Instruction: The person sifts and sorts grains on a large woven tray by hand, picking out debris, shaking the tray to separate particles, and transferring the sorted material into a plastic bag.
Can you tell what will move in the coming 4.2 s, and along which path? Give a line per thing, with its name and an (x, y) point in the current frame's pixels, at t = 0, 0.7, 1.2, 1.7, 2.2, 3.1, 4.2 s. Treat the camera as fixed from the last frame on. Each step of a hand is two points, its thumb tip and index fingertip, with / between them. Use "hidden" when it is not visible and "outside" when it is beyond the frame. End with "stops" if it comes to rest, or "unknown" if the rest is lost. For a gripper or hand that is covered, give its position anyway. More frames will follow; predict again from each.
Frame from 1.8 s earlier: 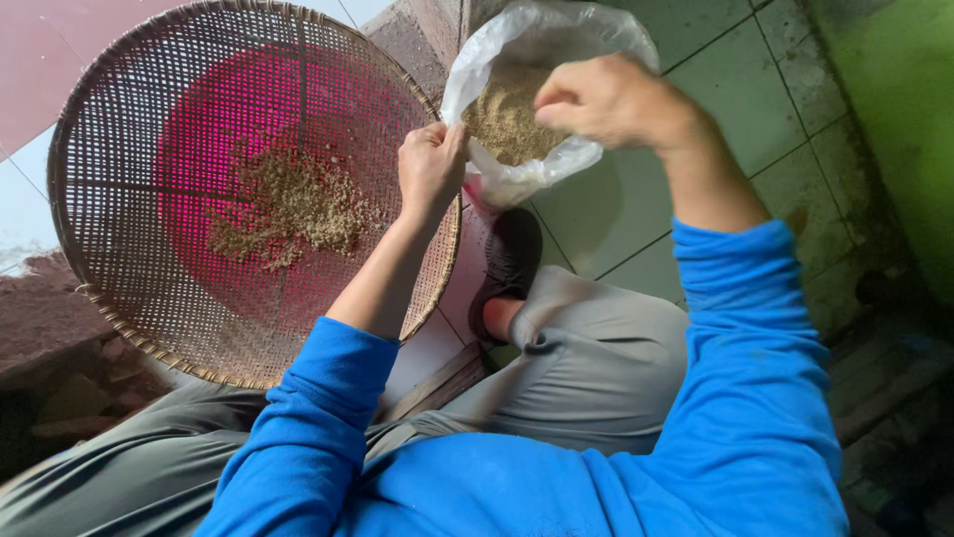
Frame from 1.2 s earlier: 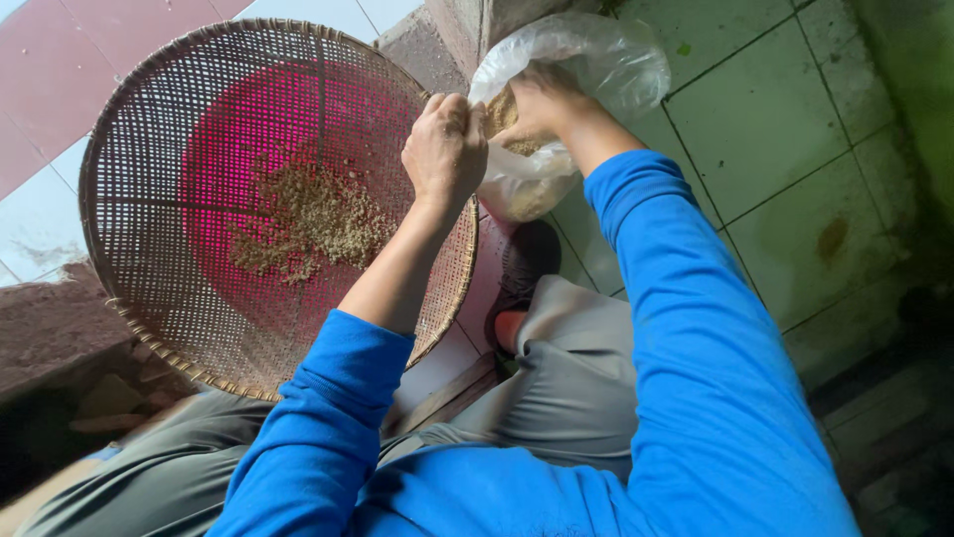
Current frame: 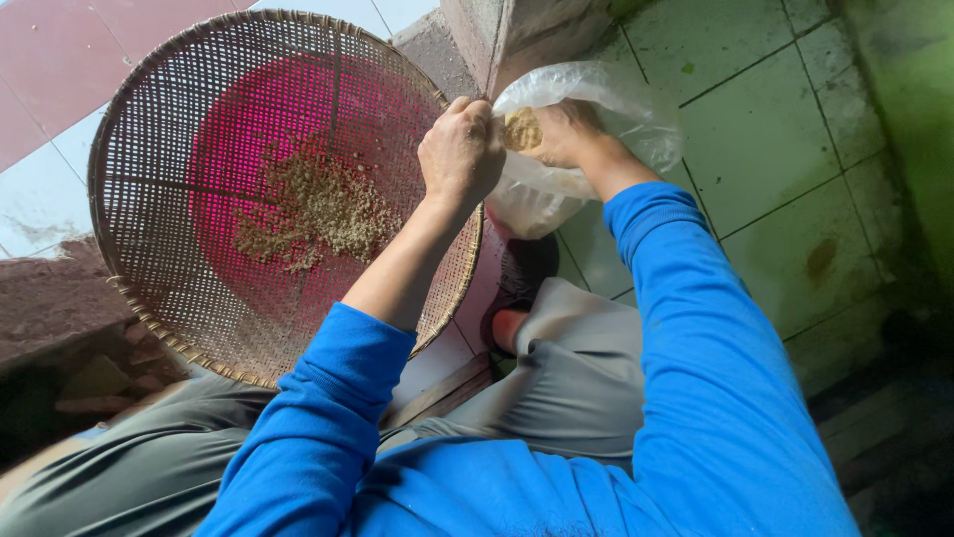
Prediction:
clear plastic bag of grain: (574, 146) (577, 145) (578, 150) (579, 145) (561, 142) (591, 135) (582, 150)
left hand: (498, 117)/(489, 129) (492, 123)/(484, 135) (506, 131)/(491, 145) (511, 138)/(494, 154) (511, 131)/(496, 144) (567, 186)/(564, 187) (534, 185)/(523, 188)
right hand: (516, 157)/(522, 106) (511, 162)/(521, 111) (527, 165)/(528, 162) (513, 152)/(514, 145) (518, 179)/(500, 127) (564, 161)/(578, 95) (547, 152)/(552, 136)

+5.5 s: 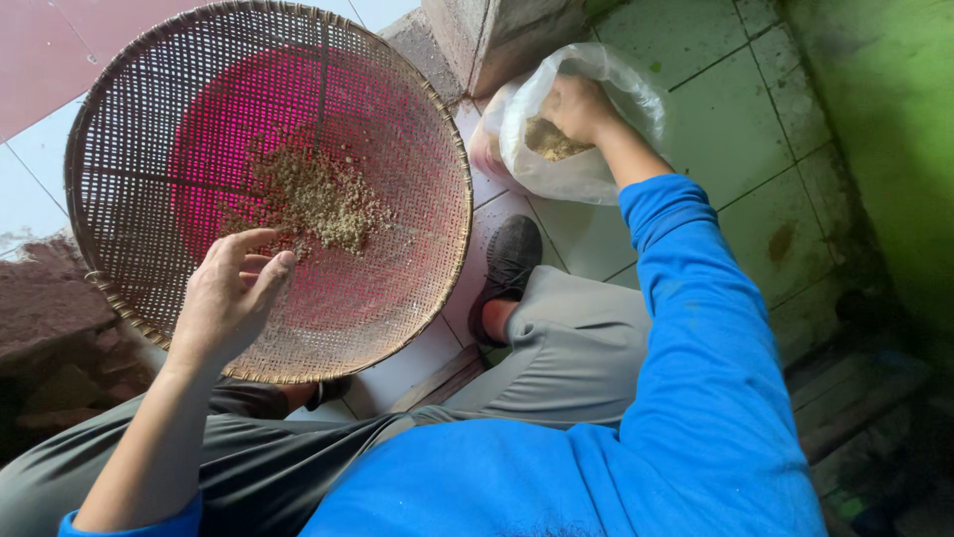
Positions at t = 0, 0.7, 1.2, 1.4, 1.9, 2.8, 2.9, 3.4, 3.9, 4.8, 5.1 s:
left hand: (293, 261)/(272, 234) (289, 256)/(269, 225) (287, 252)/(269, 222) (290, 251)/(269, 220) stops
right hand: (542, 102)/(547, 98) (552, 101)/(558, 95) (566, 107)/(564, 96) (563, 106)/(561, 101) (571, 107)/(564, 105) (544, 118)/(542, 110) (540, 128)/(537, 120) (565, 100)/(565, 96) (567, 98)/(566, 85) (561, 102)/(563, 108) (569, 100)/(576, 107)

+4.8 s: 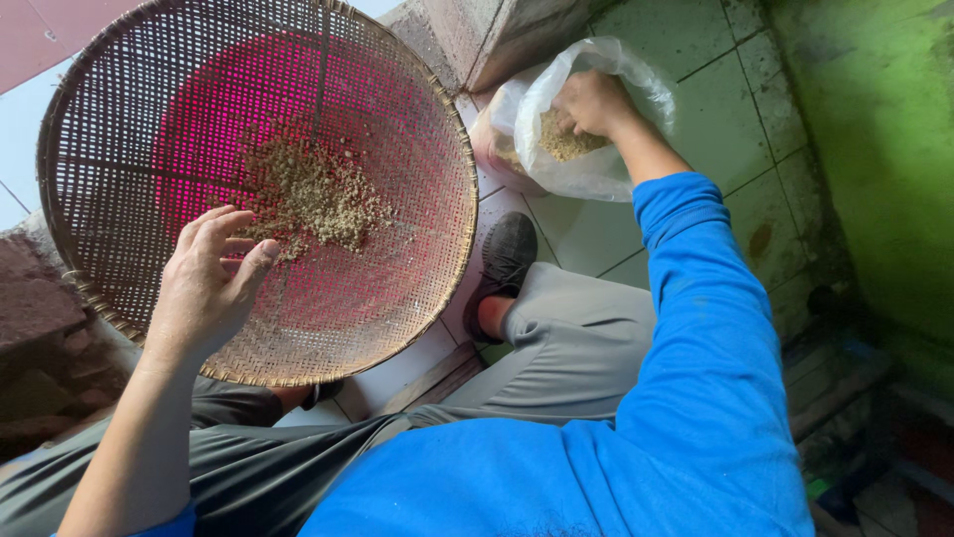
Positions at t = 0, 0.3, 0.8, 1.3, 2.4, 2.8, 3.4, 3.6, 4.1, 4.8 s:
handful of tan grain: hidden hidden hidden hidden (635, 111) (503, 118) (332, 165) (320, 172) hidden hidden
left hand: (271, 247)/(246, 214) (274, 246)/(248, 213) (275, 245)/(248, 209) (276, 245)/(245, 208) (137, 253)/(60, 209) (78, 273)/outside (130, 257)/(75, 242) (149, 250)/(91, 232) (181, 247)/(82, 207) (180, 251)/(92, 194)
right hand: (556, 101)/(557, 107) (563, 99)/(569, 107) (518, 129)/(519, 117) (549, 131)/(550, 123) (632, 69)/(623, 86) (483, 68)/(478, 94) (309, 168)/(323, 166) (286, 172)/(312, 177) (358, 144)/(350, 131) (570, 152)/(569, 149)

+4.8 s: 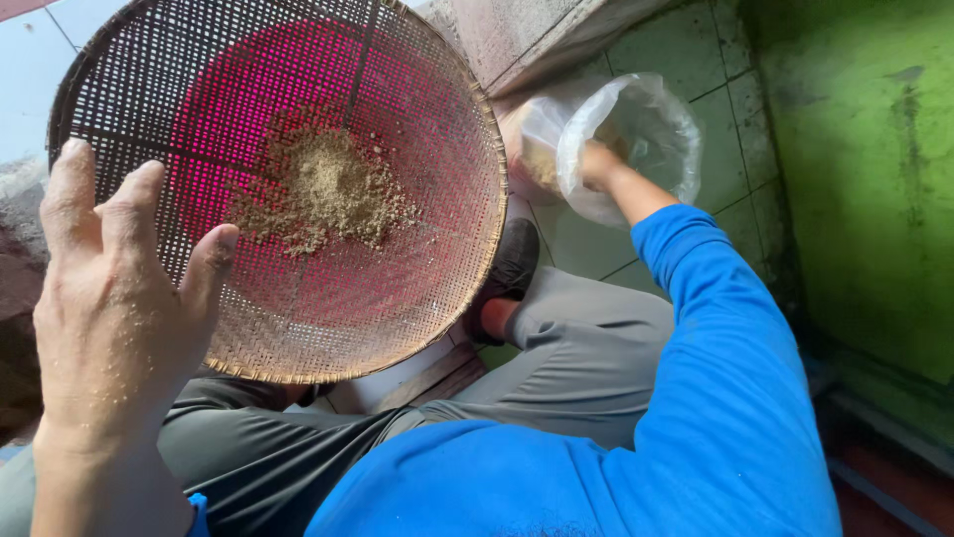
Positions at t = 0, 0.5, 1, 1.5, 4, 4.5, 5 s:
handful of tan grain: hidden hidden (608, 149) (650, 141) (319, 198) (329, 193) (327, 207)
left hand: (227, 238)/(138, 167) (239, 241)/(154, 171) (231, 249)/(141, 183) (224, 267)/(125, 212) (242, 250)/(181, 229) (240, 247)/(195, 229) (264, 247)/(202, 228)
right hand: (571, 168)/(569, 164) (547, 140)/(532, 128) (611, 117)/(601, 129) (651, 98)/(639, 119) (291, 179)/(303, 181) (312, 188)/(310, 186) (298, 187)/(313, 193)

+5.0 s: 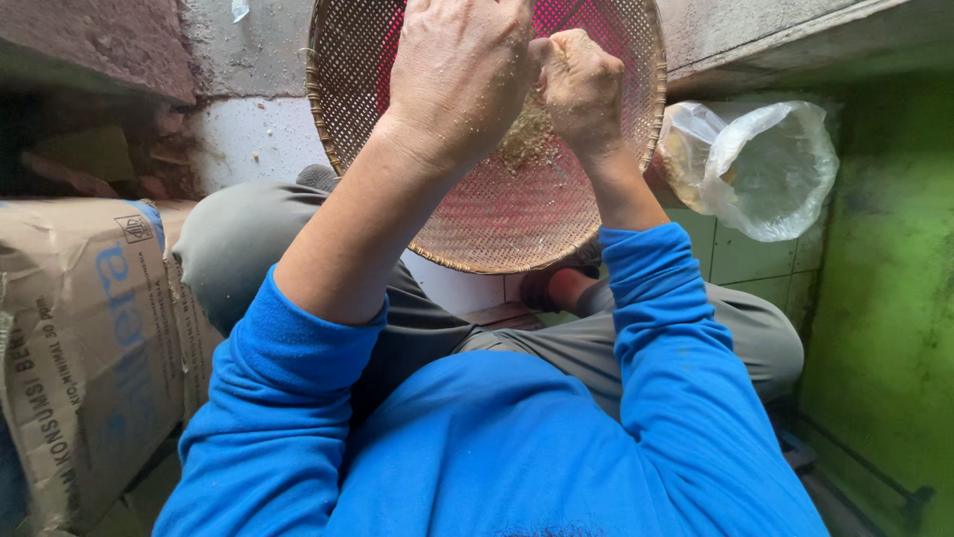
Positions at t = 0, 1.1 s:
left hand: (545, 55)/(518, 10) (539, 55)/outside
right hand: (543, 40)/(543, 54) (699, 25)/(684, 8)

